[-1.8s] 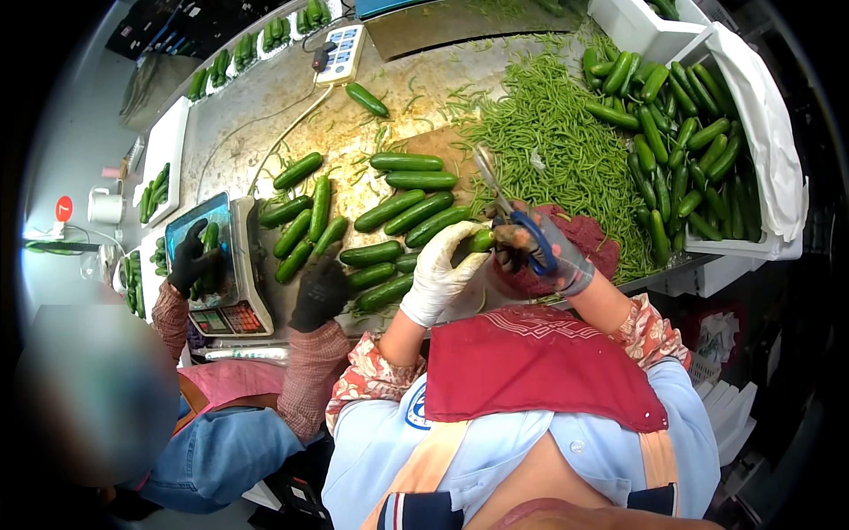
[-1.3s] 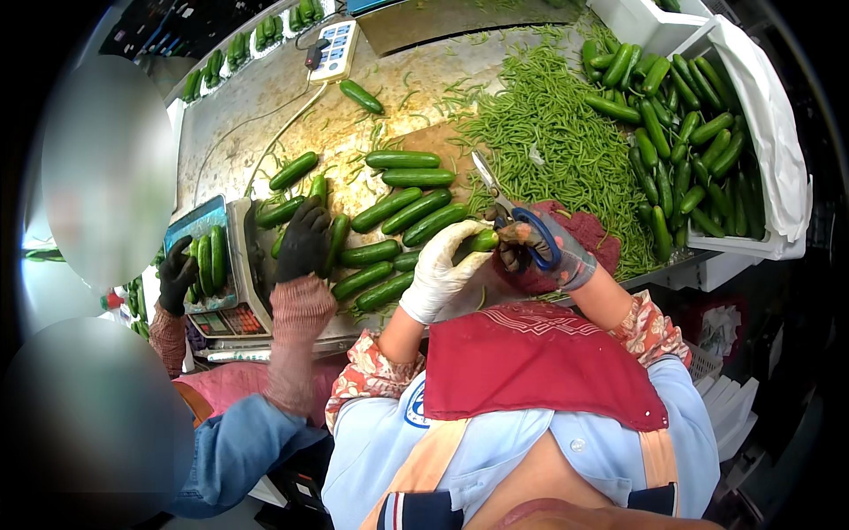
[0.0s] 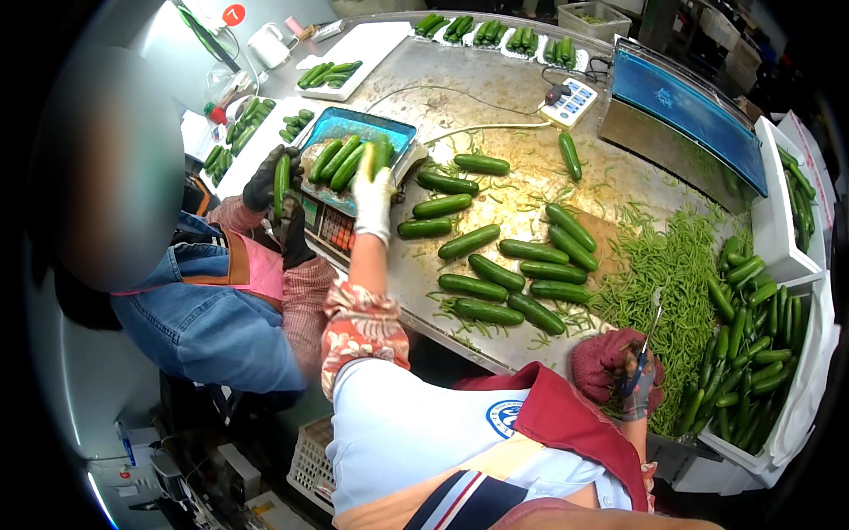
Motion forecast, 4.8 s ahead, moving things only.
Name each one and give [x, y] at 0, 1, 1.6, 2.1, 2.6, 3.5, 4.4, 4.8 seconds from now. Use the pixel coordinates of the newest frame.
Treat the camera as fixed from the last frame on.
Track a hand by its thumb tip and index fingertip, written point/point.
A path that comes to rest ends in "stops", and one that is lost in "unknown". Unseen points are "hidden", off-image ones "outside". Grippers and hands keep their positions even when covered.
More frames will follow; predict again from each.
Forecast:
blue-handled scissors: [645, 347] [625, 418] [670, 424] [676, 415] [671, 436] [639, 382] [648, 394] [655, 383]
green cucumber: [690, 412] [690, 412] [689, 406] [700, 422] [697, 440] [640, 344] [629, 384] [626, 385]
left hand: [386, 167]/[372, 146] [651, 317]/[676, 309] [680, 401]/[701, 389] [708, 406]/[703, 408] [711, 410]/[694, 439] [644, 350]/[640, 343] [622, 385]/[630, 376] [619, 385]/[627, 378]
right hand: [631, 356]/[637, 344] [615, 415]/[632, 399] [668, 422]/[687, 411] [661, 410]/[683, 399] [662, 423]/[678, 417] [639, 395]/[652, 376] [652, 390]/[662, 370] [647, 386]/[651, 368]

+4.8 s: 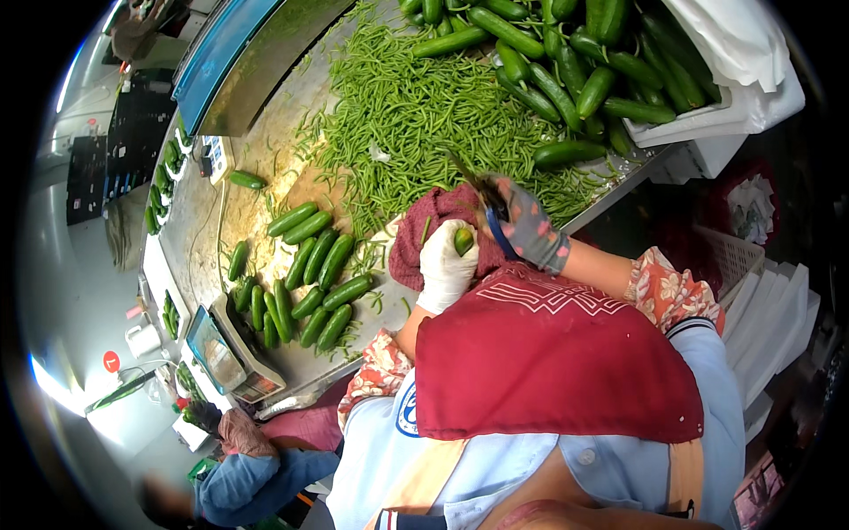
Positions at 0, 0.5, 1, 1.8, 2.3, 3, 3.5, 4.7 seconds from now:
blue-handled scissors: [486, 199] [478, 229] [478, 197] [508, 202] [504, 207] [538, 202] [591, 182] [572, 202]
green cucumber: [463, 240] [467, 241] [445, 253] [423, 184] [344, 226] [276, 184] stops
green cucumber: [596, 91] [596, 91] [596, 91] [596, 91] [596, 91] [596, 91] [561, 91] [276, 126]
left hand: [472, 236]/[465, 226] [480, 237]/[471, 232] [467, 241]/[452, 235] [371, 203]/[405, 180] [311, 250]/[335, 226] [298, 206]/[326, 164] [545, 99]/[542, 74] [507, 166]/[528, 136]
right hand: [471, 221]/[467, 193] [481, 256]/[455, 212] [485, 219]/[480, 180] [504, 214]/[506, 174] [506, 227]/[494, 190] [526, 221]/[525, 177] [607, 179]/[574, 177] [594, 183]/[573, 189]

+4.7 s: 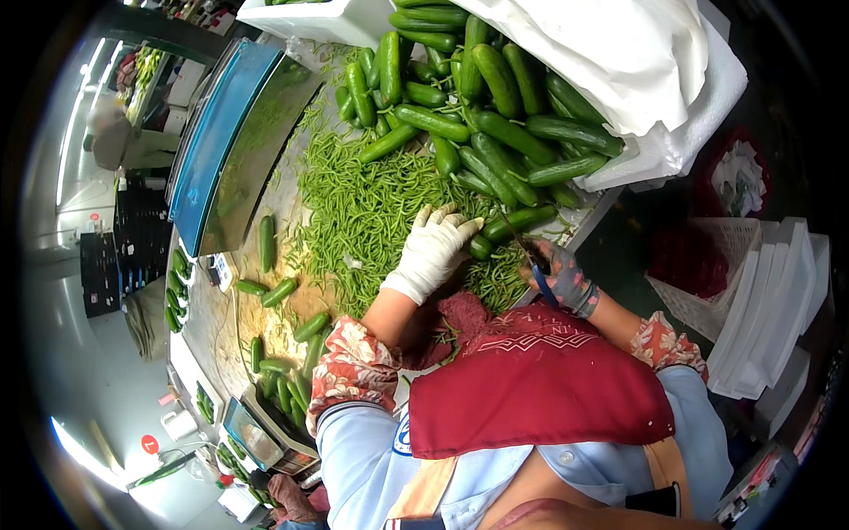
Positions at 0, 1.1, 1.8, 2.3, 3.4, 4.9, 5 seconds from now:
blue-handled scissors: [533, 264] [534, 265] [528, 257] [510, 261] stops
green cucumber: [474, 242] [289, 279] stops
green cucumber: hidden hidden [421, 161] [380, 216] [374, 261] [315, 186] [308, 167]
green cucumber: hidden hidden [435, 195] [410, 215] [415, 253] stops
left hand: [466, 247]/[477, 216] [501, 221]/[504, 169] [439, 202]/[426, 160] [398, 251]/[390, 219] [378, 269]/[363, 239] [305, 177]/[297, 164] [294, 158]/[287, 145]
right hand: [552, 240]/[532, 251] [524, 272]/[522, 249] [542, 238]/[529, 246] [521, 249]/[512, 258] [519, 249]/[510, 262] [518, 258]/[513, 265] [517, 260]/[514, 268]

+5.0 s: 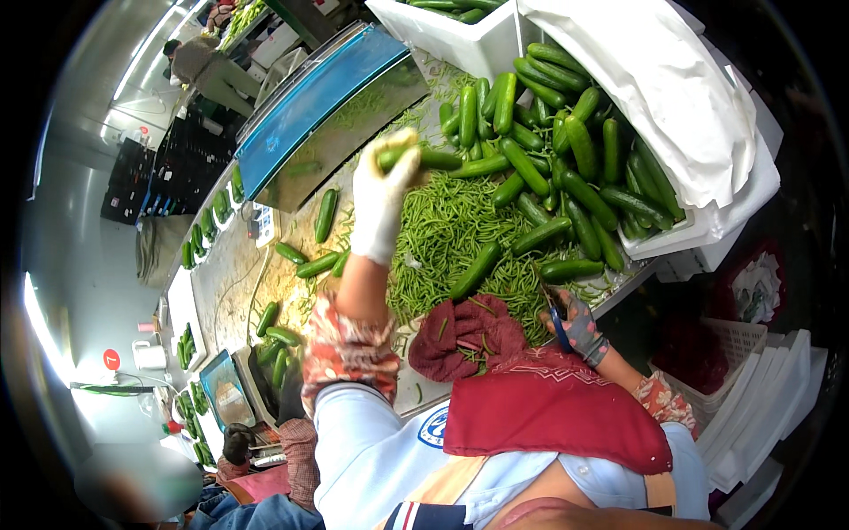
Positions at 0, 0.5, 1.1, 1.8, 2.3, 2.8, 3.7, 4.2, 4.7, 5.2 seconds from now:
blue-handled scissors: [552, 307] [551, 311] [550, 313] [542, 318] [581, 305] [576, 301] [593, 313] [576, 307] [564, 313] [540, 307]
green cucumber: [476, 270] [476, 270] [487, 275] [473, 299] [361, 296] stops
green cucumber: [572, 269] [572, 269] [572, 269] [572, 269] [572, 269] [572, 269] [566, 256] [508, 230] [492, 237] [416, 281]
left hand: [413, 144]/[405, 131] [466, 177]/[466, 172] [469, 263]/[488, 271] [446, 285]/[462, 283] [521, 250]/[521, 220] [520, 228]/[528, 219] [547, 270]/[554, 247] [517, 257]/[512, 230] [500, 253]/[502, 218] [411, 285]/[418, 266]
right hand: [556, 305]/[551, 313] [562, 295]/[549, 299] [547, 325]/[542, 312] [541, 335]/[540, 302] [592, 291]/[579, 298] [593, 294]/[577, 298] [602, 308]/[585, 296] [587, 300]/[569, 296] [556, 322]/[563, 298] [540, 312]/[537, 298]

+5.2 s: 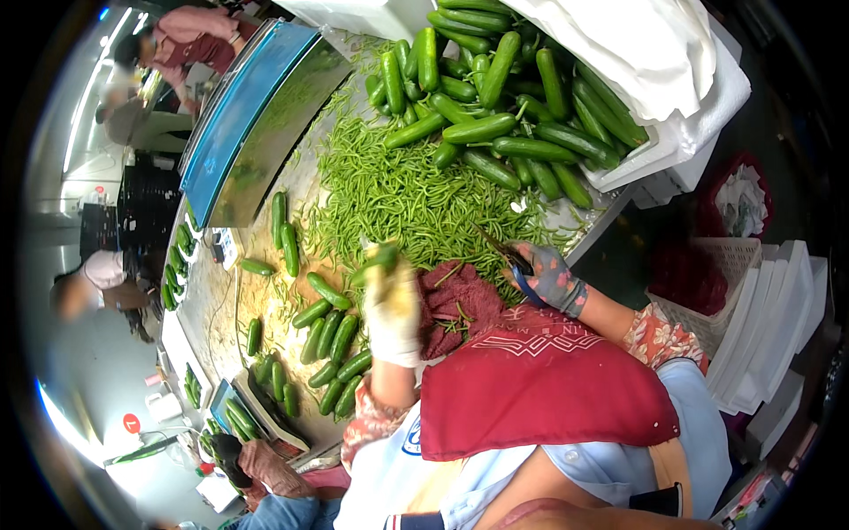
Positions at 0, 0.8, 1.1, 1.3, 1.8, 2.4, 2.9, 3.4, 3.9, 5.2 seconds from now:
blue-handled scissors: [512, 262] [556, 250] [538, 229] [523, 225] [517, 249] [501, 221] [504, 225] [495, 220] [509, 245] [487, 246]
green cucumber: [375, 264] [305, 278] stops
green cucumber: [479, 129] [520, 154] [459, 202] [446, 237] [462, 236] [505, 291] [506, 300] [516, 300] [430, 224] [445, 257]
green cucumber: hidden hidden hidden [435, 213] [433, 209] [473, 250] [477, 261] [482, 261] [381, 221] [396, 249]
left hand: [368, 271]/[372, 248] [490, 174]/[488, 149] [454, 230]/[443, 199] [445, 258]/[431, 229] [448, 258]/[437, 238] [473, 297]/[479, 268] [480, 308]/[485, 280] [493, 311]/[500, 278] [360, 219]/[406, 198] [372, 251]/[409, 234]
right hand: [513, 268]/[507, 253] [569, 238]/[554, 246] [554, 220]/[521, 217] [535, 209]/[501, 223] [528, 233]/[510, 239] [515, 195]/[480, 196] [517, 220]/[485, 209] [504, 228]/[482, 211] [516, 255]/[507, 220] [500, 261]/[493, 222]

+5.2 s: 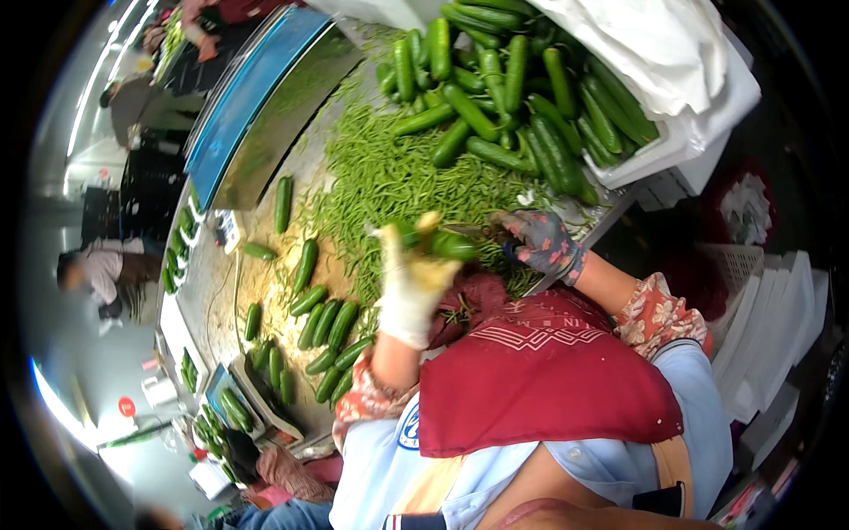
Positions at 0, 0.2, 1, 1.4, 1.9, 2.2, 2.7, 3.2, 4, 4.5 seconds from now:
blue-handled scissors: [494, 236] [556, 221] [551, 193] [569, 179] [571, 205] [548, 232] [539, 238] [519, 200] [508, 230] [516, 224]
green cucumber: [451, 245] [306, 270] hidden hidden hidden hidden hidden hidden hidden hidden
green cucumber: [402, 235] [291, 299] hidden hidden hidden hidden hidden hidden hidden hidden
green cucumber: hidden hidden [533, 137] [521, 144] [489, 172] [468, 211] [474, 241] [456, 222] [459, 229] [438, 218]
green cucumber: hidden hidden hidden [531, 176] [509, 184] [490, 229] [493, 260] [483, 227] [484, 225] [462, 212]
left hand: [378, 235]/[416, 221] [286, 289]/[302, 260] [542, 150]/[555, 161] [523, 145]/[541, 153] [505, 198]/[511, 182] [481, 253]/[490, 222] [482, 283]/[493, 255] [480, 237]/[497, 223] [475, 218]/[487, 219] [461, 215]/[472, 204]
right hand: [506, 251]/[500, 213] [552, 228]/[551, 199] [553, 203]/[557, 169] [561, 191]/[577, 159] [583, 202]/[560, 199] [560, 214]/[550, 234] [545, 252]/[532, 243] [526, 206]/[500, 188] [501, 249]/[504, 214] [524, 246]/[500, 216]

